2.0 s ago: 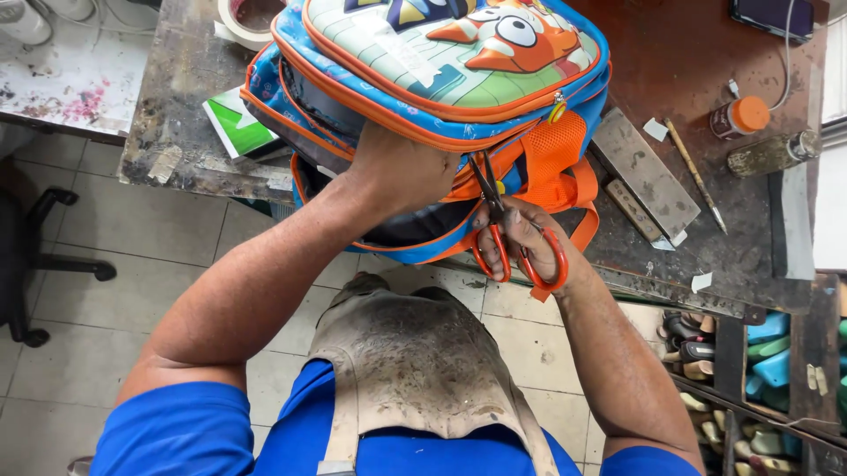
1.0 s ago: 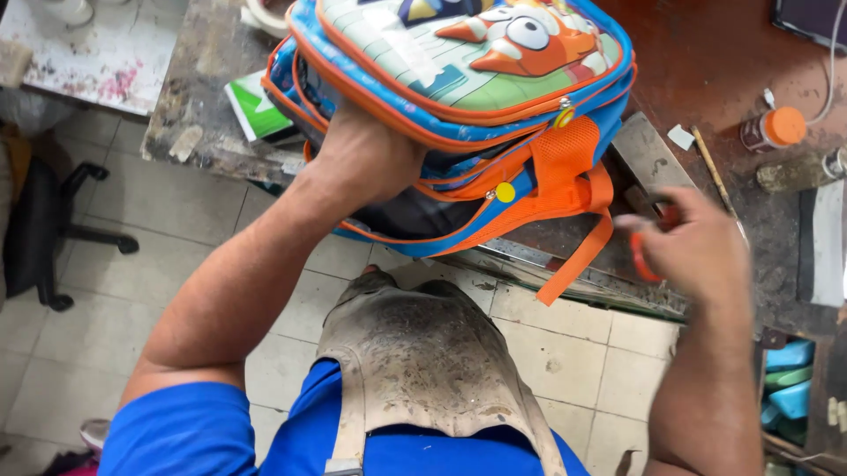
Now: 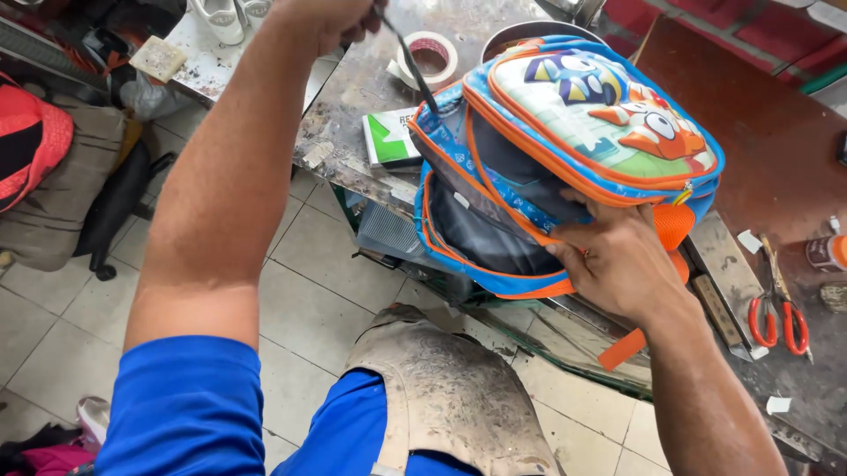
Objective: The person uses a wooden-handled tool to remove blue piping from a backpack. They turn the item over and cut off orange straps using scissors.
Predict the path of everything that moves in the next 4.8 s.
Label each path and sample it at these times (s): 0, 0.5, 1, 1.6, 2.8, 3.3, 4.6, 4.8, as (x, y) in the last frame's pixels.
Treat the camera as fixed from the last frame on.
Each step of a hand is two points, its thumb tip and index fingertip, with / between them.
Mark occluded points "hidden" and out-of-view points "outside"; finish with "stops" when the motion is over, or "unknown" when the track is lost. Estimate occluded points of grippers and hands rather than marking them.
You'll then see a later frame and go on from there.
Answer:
blue and orange cartoon backpack: (562, 159) (538, 156) (550, 163) (584, 156) (576, 171) (568, 169) stops
dark strip of piping: (410, 62) (401, 83) (393, 102) stops
right hand: (559, 247)/(557, 246) (570, 215)/(570, 196) (663, 230)/(627, 186) (702, 207)/(671, 162) (655, 209)/(643, 197) (651, 211)/(642, 203) (630, 213)/(630, 204) (631, 216)/(631, 206)

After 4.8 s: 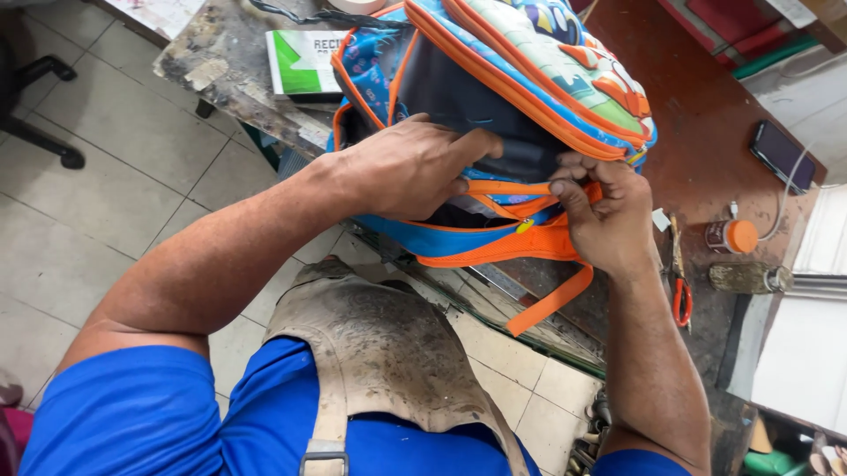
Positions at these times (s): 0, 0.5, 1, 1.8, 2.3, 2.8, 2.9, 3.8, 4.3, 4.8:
blue and orange cartoon backpack: (490, 116) (489, 117) (485, 122) (477, 118) (474, 129) (476, 139) (469, 137) (460, 112) (463, 115) (466, 117)
left hand: (464, 183)/(488, 153) (459, 165)/(482, 158) (469, 187)/(491, 176) (397, 137)/(414, 130) (394, 142)/(409, 148) (398, 141)/(368, 143) (391, 139)/(359, 137) (381, 123)/(392, 113) (356, 94)/(387, 102) (354, 85)/(403, 96)
right hand: (551, 184)/(552, 173) (548, 194)/(550, 184) (481, 196)/(483, 207) (480, 212)/(490, 251) (478, 227)/(478, 245) (489, 234)/(482, 245) (470, 226)/(472, 229) (400, 206)/(412, 218) (427, 222)/(433, 219) (449, 234)/(458, 235)

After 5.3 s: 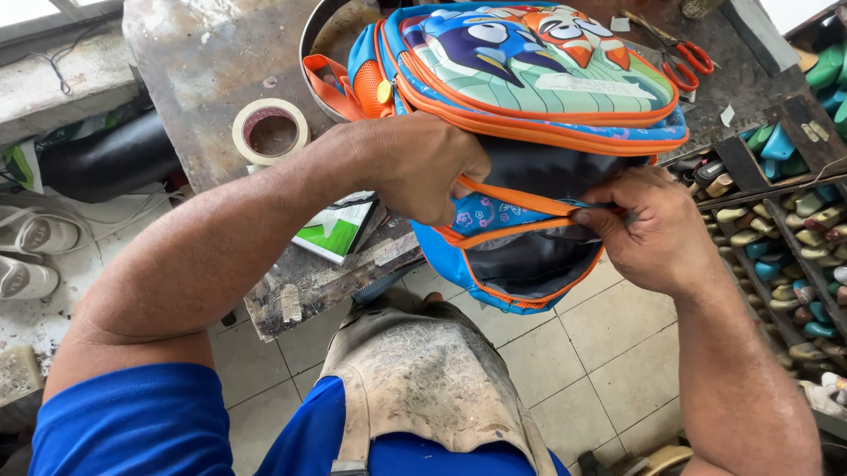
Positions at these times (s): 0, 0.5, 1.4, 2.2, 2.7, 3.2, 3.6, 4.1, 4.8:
blue and orange cartoon backpack: (523, 139) (521, 136) (509, 135) (504, 135) (445, 113) (512, 133) (521, 139) (507, 140) (503, 131)
left hand: (436, 203)/(442, 189) (443, 234)/(456, 188) (428, 199)/(440, 200) (473, 186)/(452, 193) (462, 183)/(460, 190) (488, 144)/(498, 144) (469, 173)/(447, 179) (478, 181)/(460, 189) (441, 162)/(452, 142)
right hand: (580, 212)/(585, 199) (575, 216)/(580, 205) (519, 224)/(495, 194) (551, 252)/(499, 224) unknown

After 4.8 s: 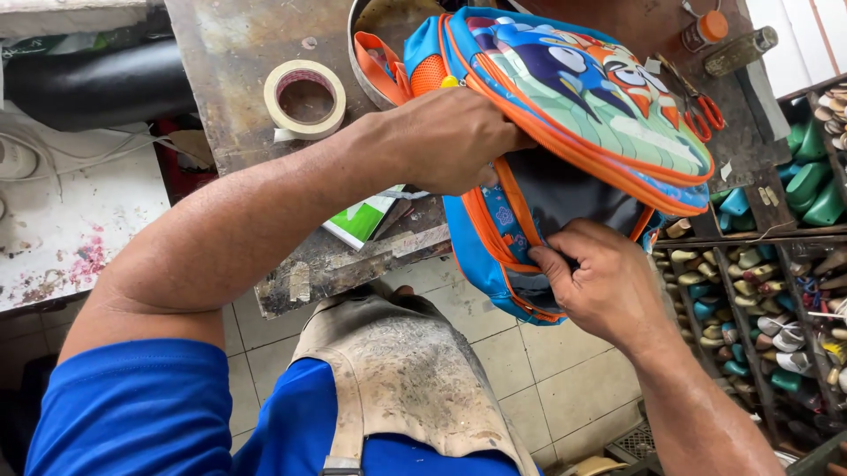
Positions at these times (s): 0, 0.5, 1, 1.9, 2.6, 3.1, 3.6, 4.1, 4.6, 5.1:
left hand: (490, 170)/(504, 151) (501, 168)/(482, 176) (481, 181)/(489, 191) (451, 143)/(498, 168) (466, 105)/(503, 135) (452, 127)/(458, 137) (459, 142)/(473, 155) (462, 135)/(477, 144) (479, 146)/(497, 144) (539, 207)/(521, 198)
right hand: (535, 250)/(552, 259) (528, 259)/(537, 263) (529, 261)/(537, 255) (528, 261)/(539, 262) (541, 251)/(548, 255) (533, 256)/(545, 256) (514, 259)/(532, 271) (587, 227)/(570, 231) (572, 224)/(583, 220) (572, 229)/(578, 213)

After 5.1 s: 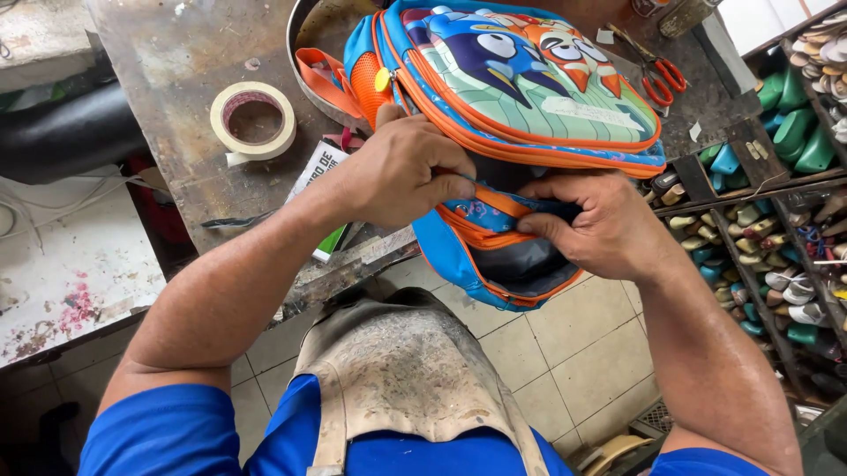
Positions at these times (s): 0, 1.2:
left hand: (481, 195)/(465, 188) (461, 199)/(449, 180)
right hand: (517, 213)/(521, 196) (526, 231)/(532, 217)

